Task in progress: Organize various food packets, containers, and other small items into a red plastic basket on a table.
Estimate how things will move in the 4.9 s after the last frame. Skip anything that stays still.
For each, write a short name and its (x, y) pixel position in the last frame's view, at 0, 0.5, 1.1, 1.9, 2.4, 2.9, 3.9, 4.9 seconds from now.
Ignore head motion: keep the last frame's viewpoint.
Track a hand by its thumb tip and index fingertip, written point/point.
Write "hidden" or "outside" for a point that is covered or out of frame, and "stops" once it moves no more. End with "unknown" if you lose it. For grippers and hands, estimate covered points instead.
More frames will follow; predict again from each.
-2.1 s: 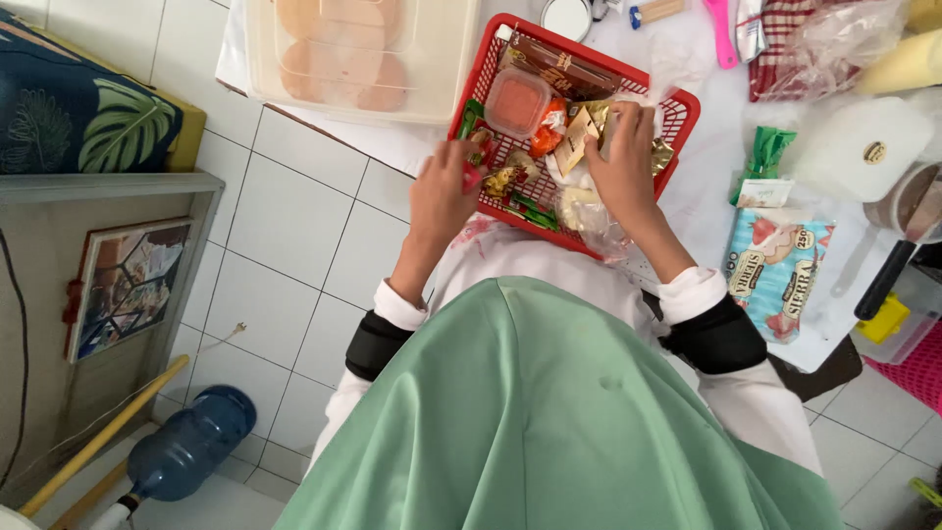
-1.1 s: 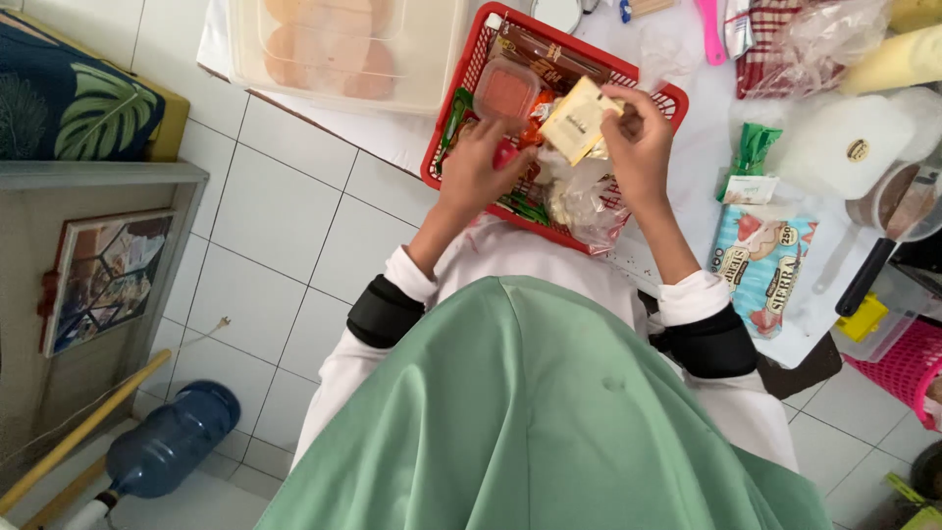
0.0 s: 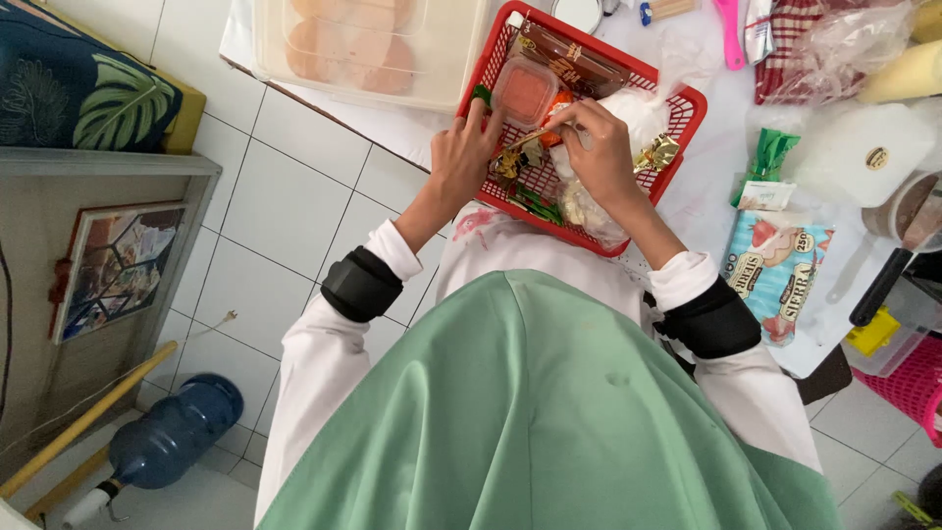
brown-gold sachet: (484, 131) (493, 137) (500, 143) (497, 145) (496, 145) (496, 144) hidden (487, 135)
small pink-red item: (471, 153) (490, 174) (487, 167) (483, 168) (486, 156) (473, 172) hidden hidden
left hand: (478, 150)/(496, 110) (491, 180)/(484, 149) (478, 171)/(483, 130) (483, 170)/(476, 136) (492, 147)/(478, 131) (480, 170)/(464, 154) (502, 148)/(509, 132) (494, 172)/(493, 157)
right hand: (563, 128)/(554, 124) (523, 148)/(520, 118) (555, 195)/(544, 155) (524, 184)/(505, 157) (526, 187)/(503, 143) (594, 131)/(597, 115) (559, 148)/(563, 141) (551, 186)/(537, 160)

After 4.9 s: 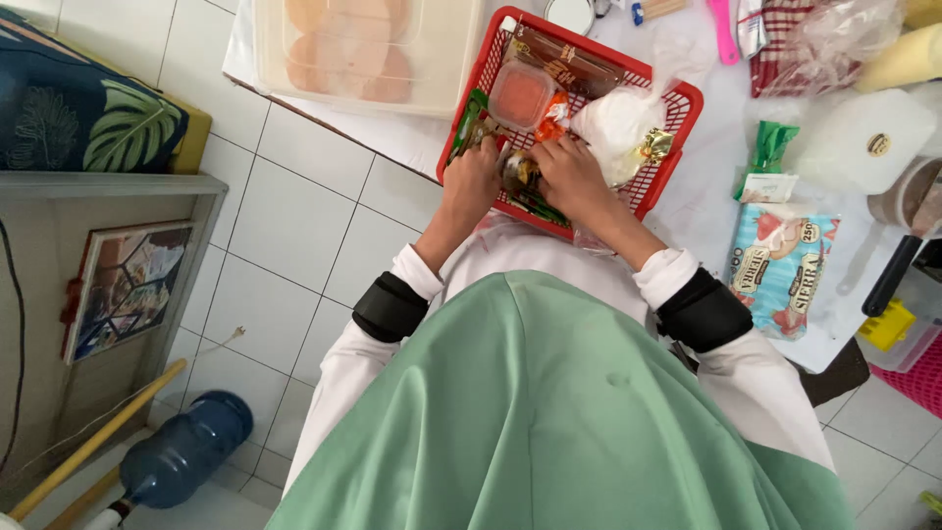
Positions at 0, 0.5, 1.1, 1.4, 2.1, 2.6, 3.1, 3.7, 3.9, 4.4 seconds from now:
pink plastic spoon: (723, 28) (723, 28) (723, 28) (723, 28) outside (742, 48) (725, 140) (544, 151) (547, 158) (555, 145)
small white and silver sachet: (751, 29) (751, 29) (751, 29) (751, 29) outside (752, 48) (724, 117) (531, 142) (544, 136) (542, 140)
small yellow packet: hidden hidden outside outside outside outside outside (509, 120) (534, 123) (547, 121)
toothpick pack with blue end: (658, 9) (658, 9) (658, 9) (658, 9) (658, 9) outside outside (497, 132) (520, 131) hidden
left hand: (489, 170)/(487, 154) (491, 167)/(488, 160) (494, 160)/(488, 152) (516, 133)/(523, 118) (641, 33)/outside outside outside (508, 140)/(502, 120) (528, 143)/(517, 113) (529, 154)/(546, 115)
right hand: (545, 181)/(530, 156) (531, 171)/(513, 162) (547, 121)/(529, 104) (753, 45)/(759, 37) (721, 42)/(768, 11) (714, 82)/(738, 67) (684, 155)/(718, 139) (519, 190)/(543, 154) (528, 193)/(554, 156) (573, 169)/(560, 150)

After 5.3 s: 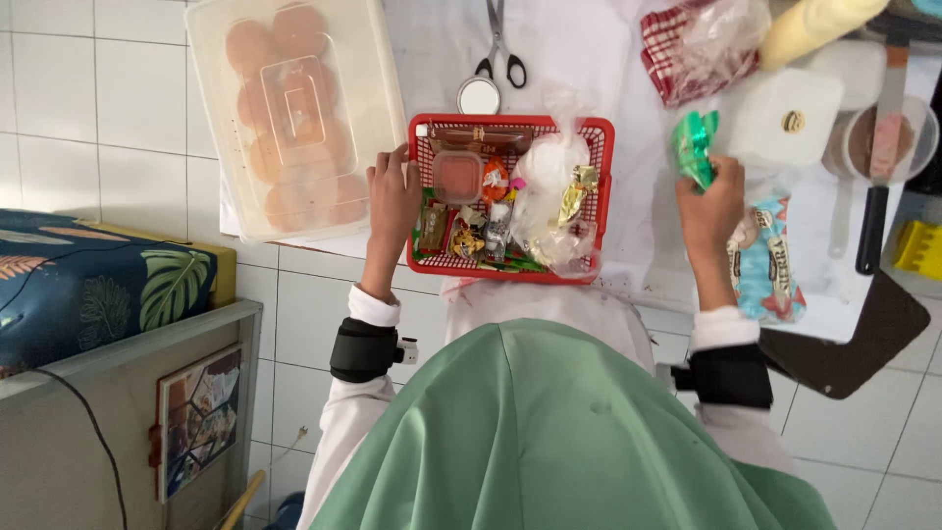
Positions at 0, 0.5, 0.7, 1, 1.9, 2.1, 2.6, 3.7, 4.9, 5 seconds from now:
red plastic basket: (511, 197) (503, 205) (509, 202) (508, 206) (481, 199) (492, 205) stops
green packet with white sachet: (695, 150) (583, 175) (517, 170) (501, 164) (484, 159) (486, 163) (464, 188) (511, 198) stops
small jar with white lid: (478, 97) (478, 97) (478, 97) (478, 97) (478, 97) (478, 97) (478, 97) (455, 96) (443, 200) (466, 184)
left hand: (412, 164)/(407, 146) (427, 164)/(407, 148) (428, 162)/(407, 147) (427, 168)/(406, 148) (442, 161)/(437, 118) (471, 167)/(455, 125) (476, 188)/(457, 164) (459, 76)/(460, 57) (446, 204)/(434, 173) (437, 206)/(420, 186)
right hand: (688, 179)/(711, 158) (591, 208)/(601, 177) (527, 208)/(535, 177) (533, 226)/(534, 183) (553, 259)/(546, 253) (575, 237)/(568, 228) (578, 239)/(588, 220) (574, 227)/(575, 211) (574, 223)/(603, 193) (575, 223)/(606, 196)

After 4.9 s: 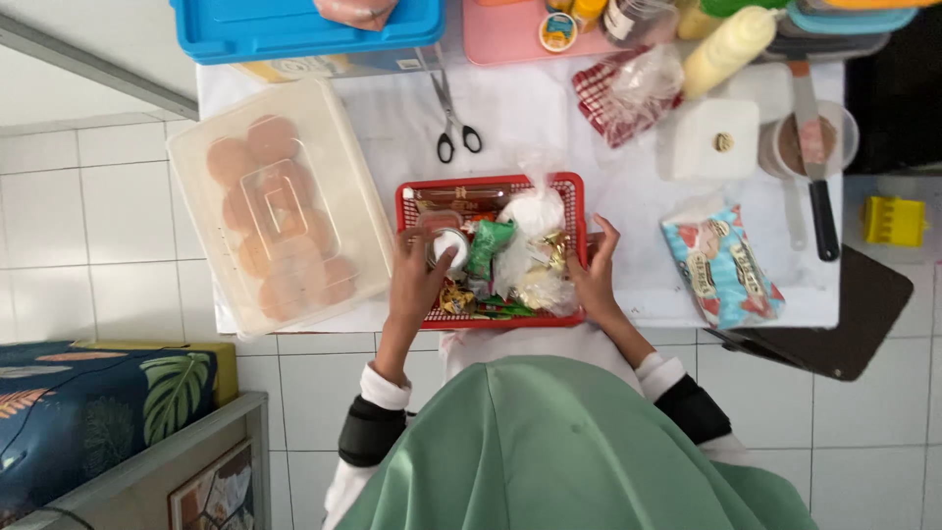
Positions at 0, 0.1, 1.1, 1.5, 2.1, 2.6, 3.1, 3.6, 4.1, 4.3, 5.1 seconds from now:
red plastic basket: (493, 250) (493, 250) (489, 229) (500, 202) (468, 185) stops
small jar with white lid: (447, 249) (465, 231) stops
blue Sierra tissue pack: (721, 265) (721, 265) (723, 258) (701, 275) (550, 321) (491, 377) (488, 466) (457, 504) (306, 408) (249, 311) (270, 276)
white tissue: hidden hidden hidden hidden hidden hidden hidden (472, 425) (534, 402) (535, 397) (525, 280)
left hand: (450, 253)/(434, 227) (442, 256)/(424, 241) (430, 298)/(418, 275) (449, 278)/(442, 263) (549, 320)/(551, 299) (491, 364)/(489, 337) (489, 444)/(488, 416) (441, 488)/(443, 460) (291, 397)/(287, 370) (227, 298)/(200, 297) (264, 310)/(244, 304)
right hand: (570, 249)/(591, 218) (571, 249)/(594, 220) (724, 289)/(740, 288) (708, 302)/(720, 303) (591, 367)/(580, 345) (528, 358)/(515, 339) (503, 431)/(491, 413) (484, 395)/(486, 388) (541, 390)/(531, 377) (536, 386)/(524, 378) (492, 312)/(500, 277)

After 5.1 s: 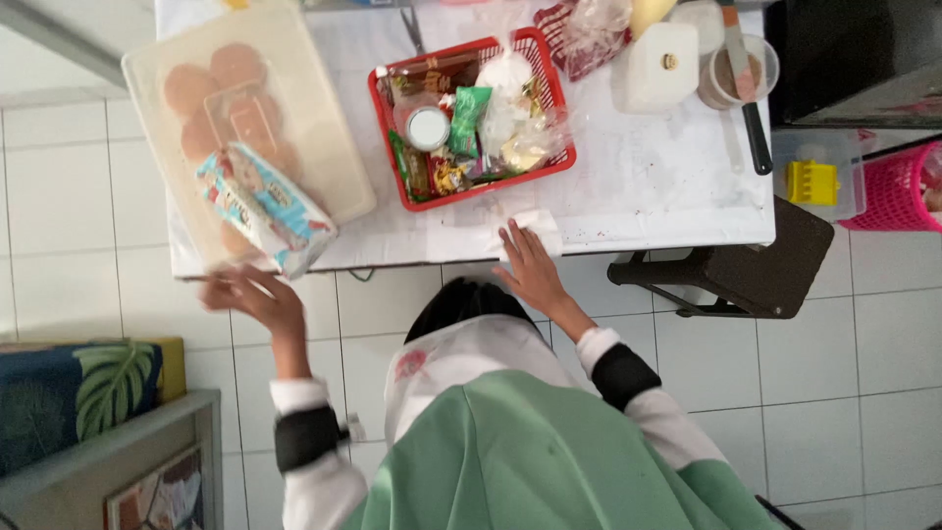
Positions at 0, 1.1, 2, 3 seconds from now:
white tissue: (530, 234) (536, 264) (694, 200) (567, 242)
left hand: (255, 273)/(233, 265) (451, 293)/(438, 253) (452, 289)/(435, 248) (479, 256)/(452, 216)
right hand: (497, 269)/(504, 233) (531, 288)/(525, 263) (649, 200)/(685, 177) (570, 266)/(552, 240)

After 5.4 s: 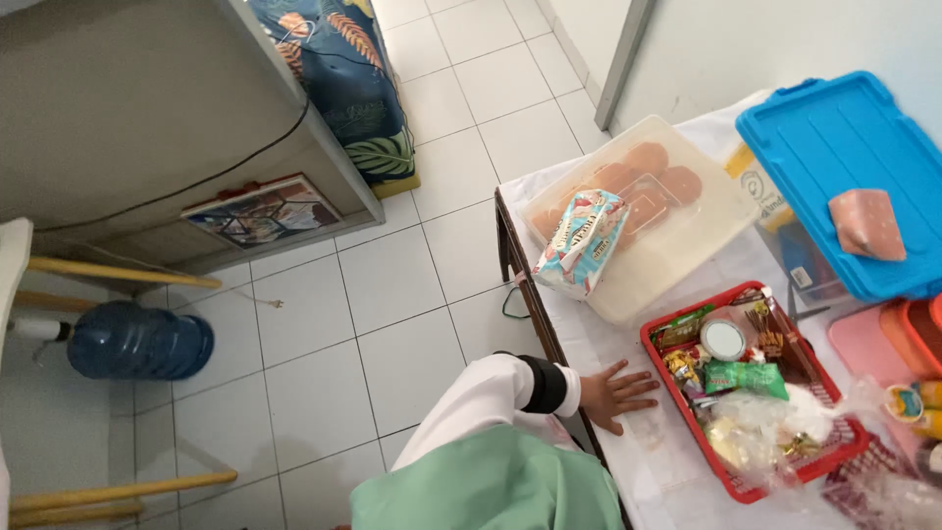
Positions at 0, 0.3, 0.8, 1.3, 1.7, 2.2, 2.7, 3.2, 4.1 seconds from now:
white tissue: hidden (722, 511) outside outside outside outside outside outside outside
left hand: (619, 431)/(658, 400) (606, 419)/(652, 390) (622, 413)/(670, 391) (609, 401)/(655, 378) (614, 399)/(662, 379) (619, 395)/(668, 380) (608, 396)/(660, 383) (605, 398)/(653, 373) (610, 405)/(658, 385)
right hand: (692, 513)/(712, 494) (681, 485)/(711, 479) outside outside outside outside outside outside outside

